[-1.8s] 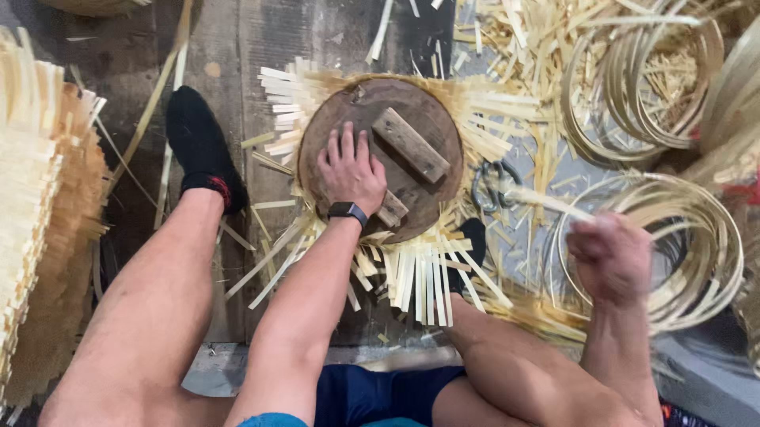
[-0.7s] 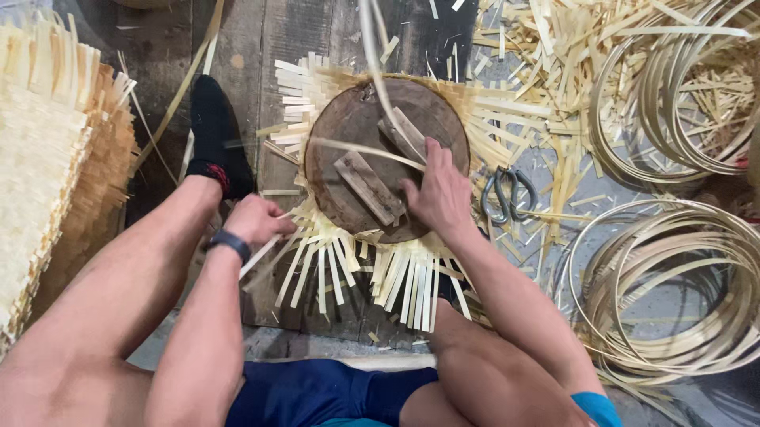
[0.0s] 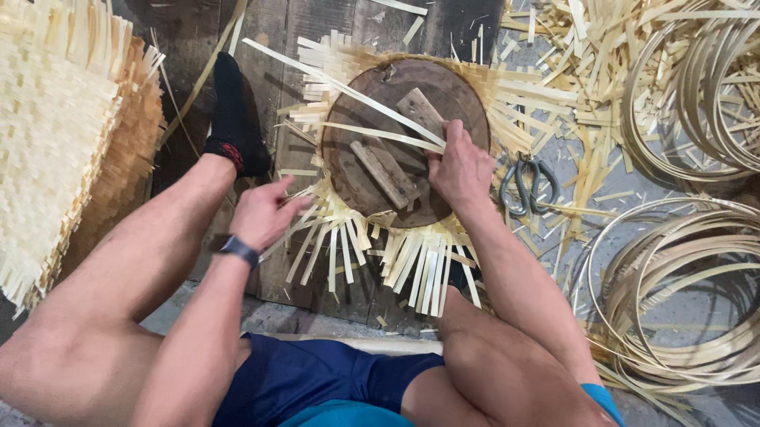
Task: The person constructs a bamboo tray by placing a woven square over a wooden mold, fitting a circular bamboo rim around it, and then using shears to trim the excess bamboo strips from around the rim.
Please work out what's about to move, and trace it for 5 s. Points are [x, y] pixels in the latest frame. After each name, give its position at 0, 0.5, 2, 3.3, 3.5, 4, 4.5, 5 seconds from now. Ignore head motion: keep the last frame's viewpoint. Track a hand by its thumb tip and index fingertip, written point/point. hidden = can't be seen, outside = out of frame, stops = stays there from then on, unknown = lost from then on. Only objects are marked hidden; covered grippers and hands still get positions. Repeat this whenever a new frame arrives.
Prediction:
metal shears: [526, 176] [526, 176] [526, 176] [526, 176] [526, 176] [526, 176] [542, 168] [524, 200]
bunch of long bamboo strips: [370, 109] [475, 86] hidden outside [732, 425] [657, 368] stops
single bamboo strip: [283, 237] hidden [430, 131] [530, 281] hidden hidden hidden hidden
left hand: [305, 201]/[292, 182] [128, 102]/[176, 107] [394, 159]/[393, 159] [504, 243]/[504, 220] [442, 167]/[434, 149] [441, 159]/[399, 119] [433, 163]/[414, 131] [480, 114]/[402, 95]
right hand: [429, 155]/[449, 131] [511, 189]/[495, 193] outside outside/[754, 359] [665, 368]/[651, 364] [546, 323]/[535, 347] [540, 202]/[562, 178] [511, 211]/[551, 198]

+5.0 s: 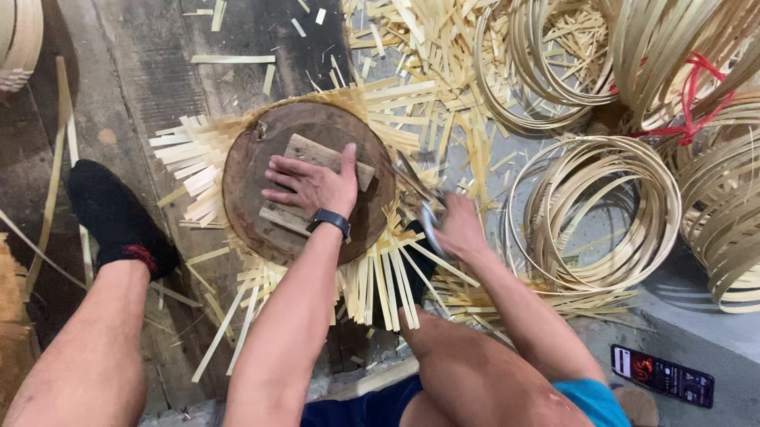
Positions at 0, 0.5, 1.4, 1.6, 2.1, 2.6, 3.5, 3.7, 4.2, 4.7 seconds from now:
round wooden mold with two handles: [308, 183] [313, 189] [316, 192] [316, 192] [315, 195] [316, 196] [322, 199] [321, 201] [320, 200] [315, 202]
woven bamboo tray with rim: [308, 187] [313, 192] [316, 195] [316, 195] [315, 198] [316, 198] [323, 201] [322, 203] [320, 203] [315, 204]
metal shears: [424, 204] [404, 167] [396, 153] [418, 164] [415, 158] [412, 163] [414, 184] [424, 183] [413, 165] [415, 163]
left hand: [352, 148]/[272, 158] [364, 159]/[274, 161] [373, 191]/[297, 151] [373, 200]/[304, 151] [367, 224]/[322, 153] [356, 243]/[334, 163] [367, 220]/[341, 170] [364, 220]/[339, 171] [360, 226]/[337, 172] [343, 241]/[343, 186]
right hand: [417, 219]/[446, 193] [405, 170]/[436, 160] [404, 162]/[413, 149] [427, 174]/[428, 162] [423, 170]/[443, 149] [417, 169]/[435, 159] [415, 200]/[439, 184] [429, 192]/[449, 192] [422, 171]/[437, 167] [416, 166]/[429, 160]

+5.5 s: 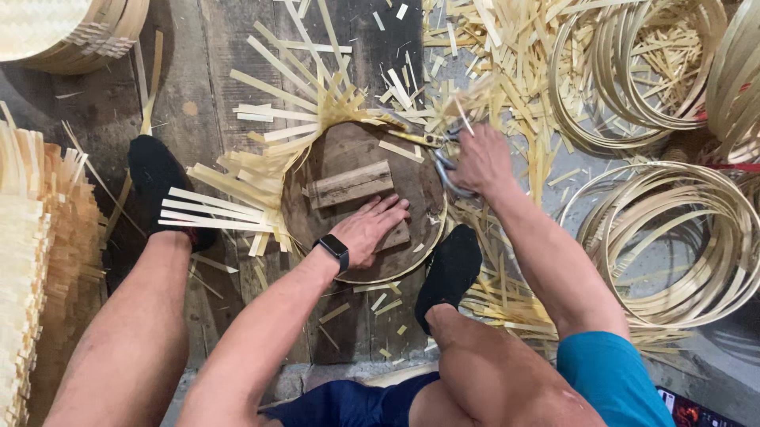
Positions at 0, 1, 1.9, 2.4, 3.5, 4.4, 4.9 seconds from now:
round wooden mold with two handles: [363, 200] [351, 204] [351, 207] [350, 207] [350, 208] [343, 208] [342, 210]
woven bamboo tray with rim: [363, 202] [351, 204] [351, 207] [349, 208] [349, 208] [343, 208] [341, 210]
metal shears: [436, 148] [435, 156] [451, 177] [454, 182] [429, 160] [447, 183] [469, 186]
clump of bamboo offcuts: hidden [449, 103] [449, 141] [441, 124] [442, 123] [433, 109] [442, 115]
left hand: [366, 254]/[405, 217] [394, 181]/[317, 183] [399, 211]/[339, 174] [395, 234]/[353, 171] [382, 240]/[375, 180] [357, 256]/[384, 213] [349, 266]/[379, 228]
right hand: [455, 161]/[472, 141] [440, 168]/[465, 140] [445, 163]/[449, 143] [436, 167]/[441, 147] [447, 150]/[455, 137] [466, 181]/[467, 164] [461, 180]/[480, 169]

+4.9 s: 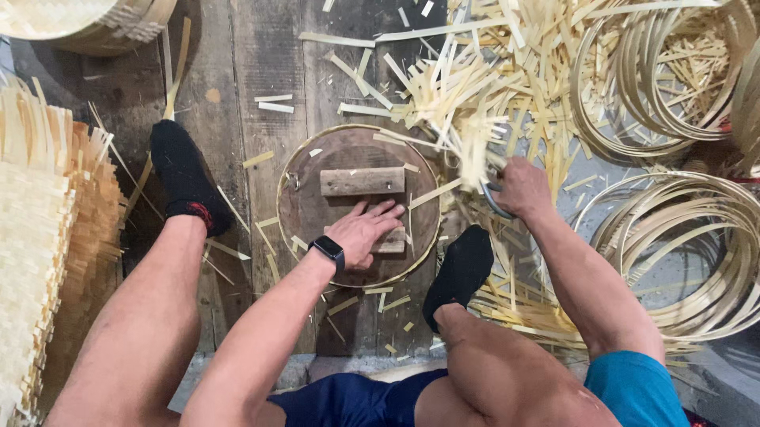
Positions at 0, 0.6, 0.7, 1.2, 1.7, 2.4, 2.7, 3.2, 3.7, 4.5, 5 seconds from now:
round wooden mold with two handles: [359, 205] [356, 207] [359, 206] [359, 206] [359, 206] [359, 206] [358, 205] [356, 209] [358, 206] [365, 170] [347, 161]
woven bamboo tray with rim: [359, 205] [357, 207] [358, 205] [358, 205] [358, 205] [368, 203] [359, 204] [356, 208] [357, 207] [364, 171] [342, 167]
metal shears: [487, 190] [539, 128] [552, 112] [526, 196] [503, 154] stops
clump of bamboo offcuts: [465, 116] [476, 105] [543, 53] [558, 88] stops
left hand: [363, 261]/[395, 225] [353, 261]/[392, 234] [353, 264]/[395, 236] [359, 262]/[396, 233] [395, 135]/[392, 133] [428, 142]/[414, 139] [312, 134]/[302, 140] [306, 153]/[301, 145] [284, 228]/[284, 230] [358, 258]/[351, 257] [317, 241]/[298, 224]
right hand: [481, 183]/[500, 174] [500, 149]/[513, 149] [533, 117]/[551, 116] [519, 200]/[532, 198] [504, 189]/[528, 167] [445, 198]/[449, 203] [512, 175]/[517, 172] [495, 198]/[516, 170] [431, 230]/[436, 223] [435, 217]/[441, 212] [346, 200]/[348, 148]

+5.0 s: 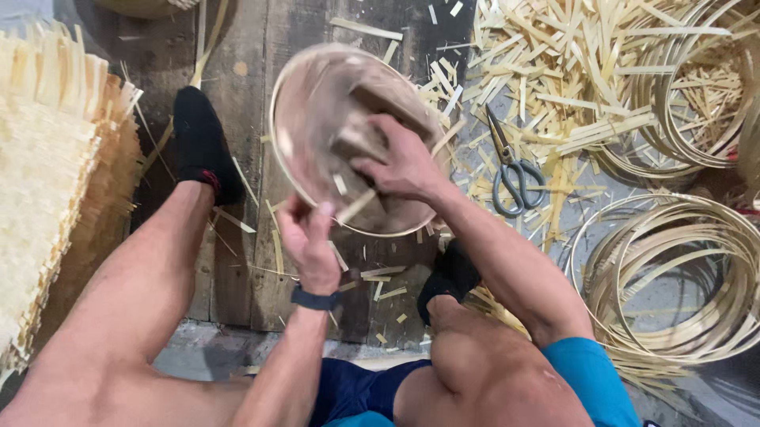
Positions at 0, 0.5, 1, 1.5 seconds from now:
round wooden mold with two handles: [359, 140] [481, 202] [460, 176] hidden
woven bamboo tray with rim: [354, 140] [355, 107] [348, 118] [394, 140]
left hand: [323, 206]/[306, 190] [290, 149]/[285, 112] [236, 58]/[246, 80] [339, 96]/[322, 64]
right hand: [354, 171]/[362, 122] [510, 190]/[492, 167] [483, 196]/[447, 181] [486, 224]/[490, 217]

